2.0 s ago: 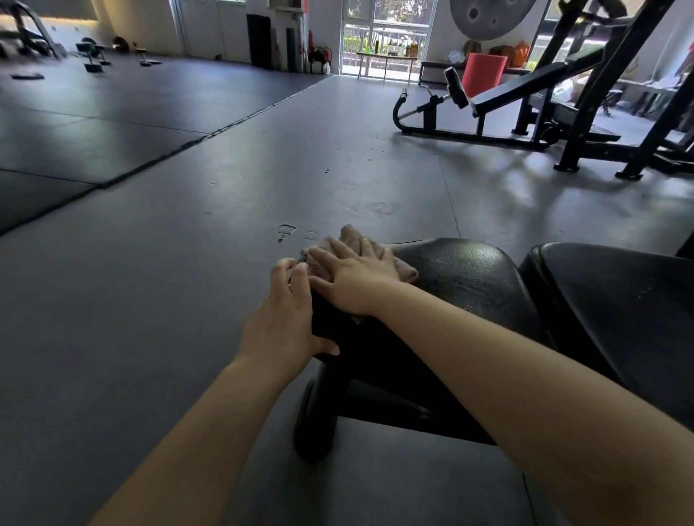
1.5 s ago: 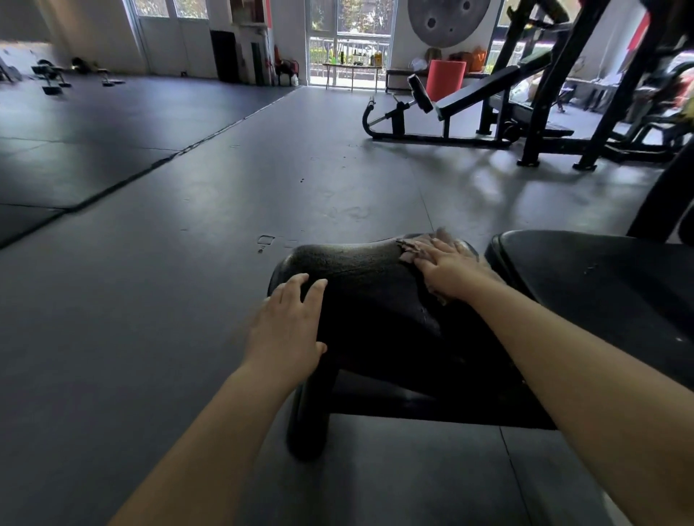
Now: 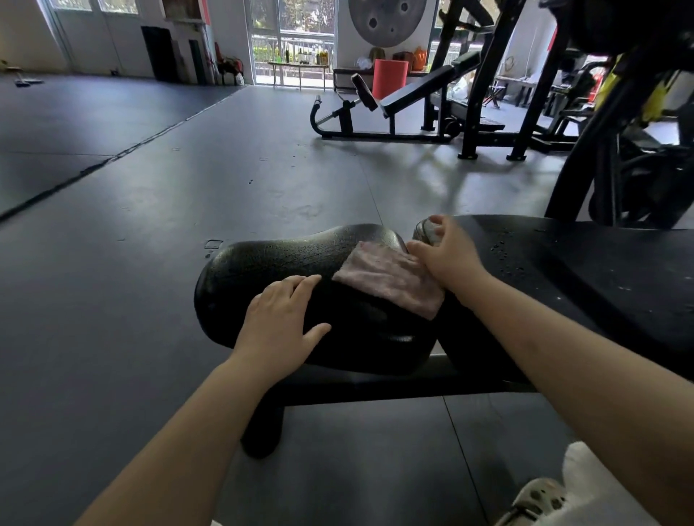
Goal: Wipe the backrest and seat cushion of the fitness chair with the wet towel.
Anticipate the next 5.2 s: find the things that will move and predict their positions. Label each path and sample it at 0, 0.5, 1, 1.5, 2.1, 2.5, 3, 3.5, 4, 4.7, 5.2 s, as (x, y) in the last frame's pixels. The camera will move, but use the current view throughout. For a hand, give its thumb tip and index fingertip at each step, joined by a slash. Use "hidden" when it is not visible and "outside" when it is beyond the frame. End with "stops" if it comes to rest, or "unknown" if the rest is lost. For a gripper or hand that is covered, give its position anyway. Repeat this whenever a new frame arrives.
pinkish-grey wet towel: (390, 279) (370, 247) (365, 234) (393, 323) (321, 304) (362, 238) (322, 268) (319, 232) (244, 262) (391, 301) (429, 327)
left hand: (329, 321)/(317, 267) (319, 378)/(314, 305) (320, 383)/(315, 309) (329, 353)/(329, 276) (248, 341)/(240, 271) (244, 333)/(239, 273) (242, 336)/(236, 275) (243, 335)/(236, 273) (177, 304)/(187, 265) (354, 308)/(373, 276) (422, 321)/(432, 299)
right hand: (405, 242)/(424, 219) (360, 255)/(363, 232) (346, 232)/(355, 217) (376, 357)/(379, 310) (299, 339)/(296, 313) (336, 237)/(349, 224) (314, 284)/(302, 258) (260, 234)/(281, 233) (204, 288)/(197, 269) (369, 341)/(360, 293) (427, 350)/(412, 335)

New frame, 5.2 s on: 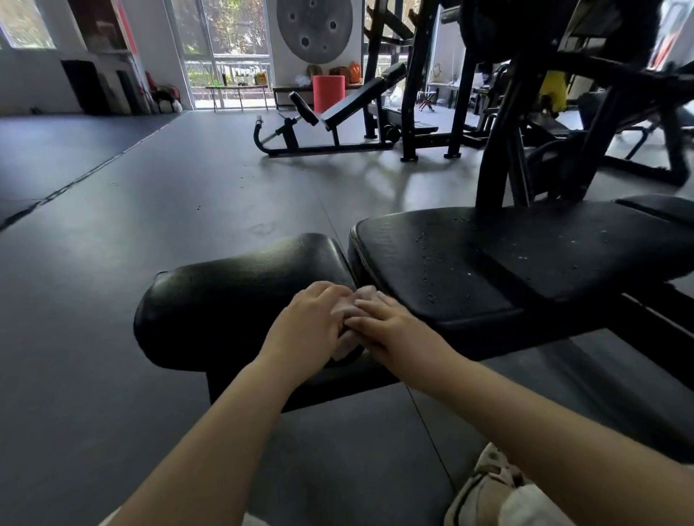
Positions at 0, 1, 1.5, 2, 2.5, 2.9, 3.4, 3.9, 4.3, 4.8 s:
pinkish-grey wet towel: (352, 314) (389, 257) (374, 236) (393, 276) (414, 303) (419, 311) (423, 316) (438, 324) (504, 306) (570, 283)
left hand: (343, 310)/(352, 290) (404, 255)/(370, 245) (386, 236)/(373, 227) (406, 275)/(377, 260) (426, 297)/(393, 285) (431, 308)/(389, 304) (441, 309)/(395, 303) (474, 338)/(441, 302) (519, 331)/(526, 292) (607, 305)/(601, 273)
right hand: (352, 335)/(343, 325) (451, 285)/(444, 279) (441, 282)/(427, 286) (484, 294)/(468, 296) (508, 328)/(491, 315) (518, 321)/(487, 306) (528, 316)/(488, 305) (543, 304)/(508, 296) (601, 312)/(574, 288) (631, 293)/(605, 270)

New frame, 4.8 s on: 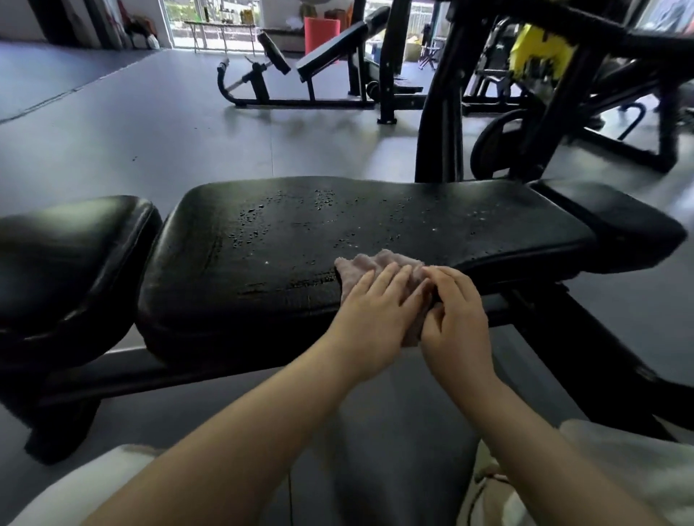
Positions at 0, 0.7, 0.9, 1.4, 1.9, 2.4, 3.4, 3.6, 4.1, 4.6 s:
pinkish-grey wet towel: (382, 282) (451, 263) (513, 250) (553, 244) (586, 248) (578, 255) (529, 266) (485, 271) (391, 304) (360, 311)
left hand: (410, 314)/(426, 273) (376, 283)/(383, 270) (393, 282)/(401, 269) (426, 304)/(428, 274) (438, 296)/(432, 274) (439, 295)/(434, 275) (428, 297)/(430, 275) (415, 277)/(426, 268) (301, 304)/(318, 290) (359, 361)/(341, 308)
right hand: (437, 302)/(425, 269) (450, 266)/(450, 246) (494, 246)/(502, 233) (538, 240)/(543, 227) (573, 226)/(591, 232) (561, 239)/(595, 242) (515, 245)/(550, 257) (467, 255)/(504, 260) (348, 282)/(402, 280) (350, 314)/(373, 280)

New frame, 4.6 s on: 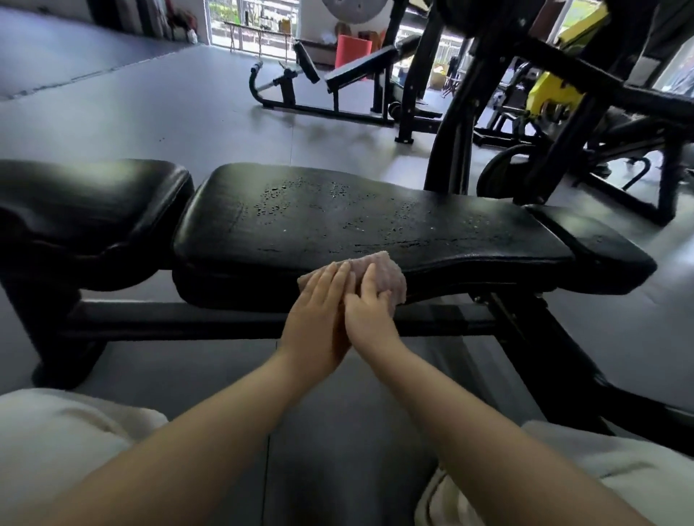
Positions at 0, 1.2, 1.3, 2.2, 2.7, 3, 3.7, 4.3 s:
pinkish-grey wet towel: (360, 280) (227, 306) (221, 304) (194, 276) (186, 256) (187, 276) (192, 242) (333, 269)
left hand: (353, 319)/(344, 276) (287, 293)/(226, 277) (279, 295)/(225, 275) (222, 262)/(193, 238) (206, 239)/(193, 220) (222, 255)/(200, 232) (233, 237)/(210, 211) (370, 311)/(353, 253)
right hand: (351, 279)/(375, 257) (275, 305)/(254, 287) (273, 298)/(256, 285) (261, 265)/(259, 251) (262, 261)/(258, 251) (255, 259)/(260, 251) (268, 250)/(269, 245) (408, 290)/(411, 271)

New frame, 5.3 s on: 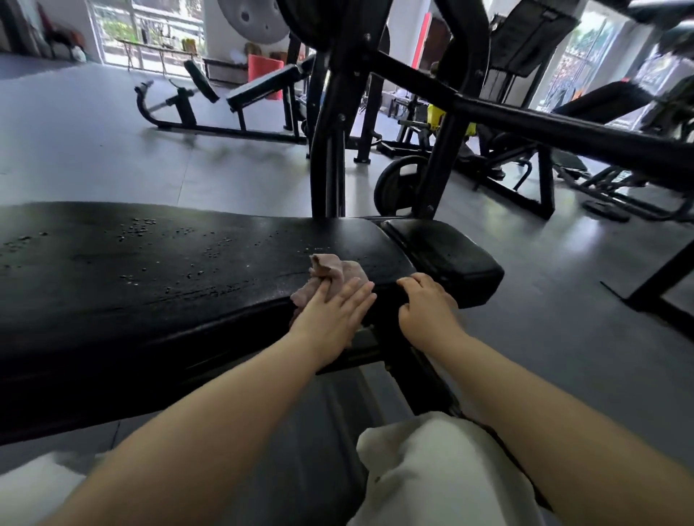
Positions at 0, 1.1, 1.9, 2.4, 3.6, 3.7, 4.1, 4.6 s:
pinkish-grey wet towel: (331, 282) (385, 252) (388, 285) (412, 259) (431, 271) (434, 279) (457, 279) (478, 267)
left hand: (351, 331)/(372, 285) (424, 278)/(406, 246) (388, 320)/(398, 305) (436, 268)/(429, 237) (419, 282)/(414, 256) (423, 283)/(421, 253) (439, 293)/(448, 263) (442, 284)/(451, 251)
right hand: (405, 301)/(399, 274) (447, 289)/(436, 280) (451, 291)/(437, 278) (464, 274)/(447, 260) (419, 286)/(420, 276) (419, 306)/(424, 290) (467, 272)/(472, 274) (479, 271)/(495, 261)

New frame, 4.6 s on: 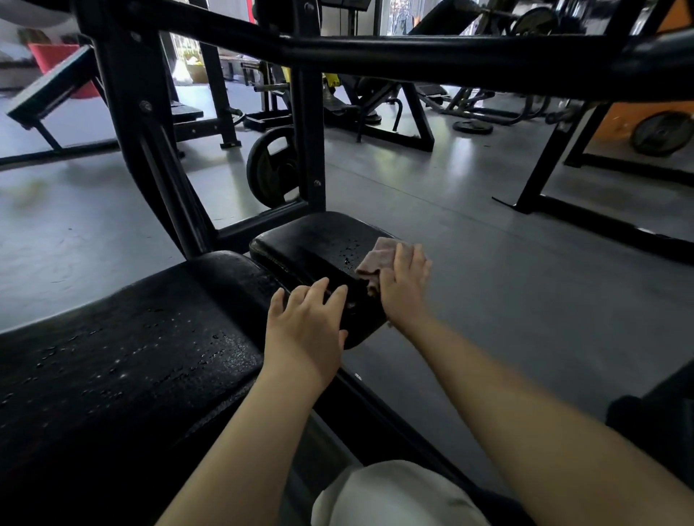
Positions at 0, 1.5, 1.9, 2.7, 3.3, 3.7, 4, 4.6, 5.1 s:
pinkish-grey wet towel: (386, 260) (394, 270) (380, 279) (369, 298) (370, 294) (396, 251) (384, 251) (368, 247) (360, 239)
left hand: (348, 318)/(344, 266) (340, 330)/(341, 273) (329, 341)/(330, 290) (313, 359)/(306, 286) (331, 356)/(328, 286) (350, 324)/(337, 286) (341, 321)/(340, 282) stops
right hand: (388, 266)/(402, 243) (383, 265)/(414, 252) (362, 273)/(404, 262) (354, 287)/(399, 299) (338, 290)/(387, 266) (374, 250)/(394, 230) (356, 260)/(359, 238) (337, 262)/(332, 236) (335, 246)/(329, 227)

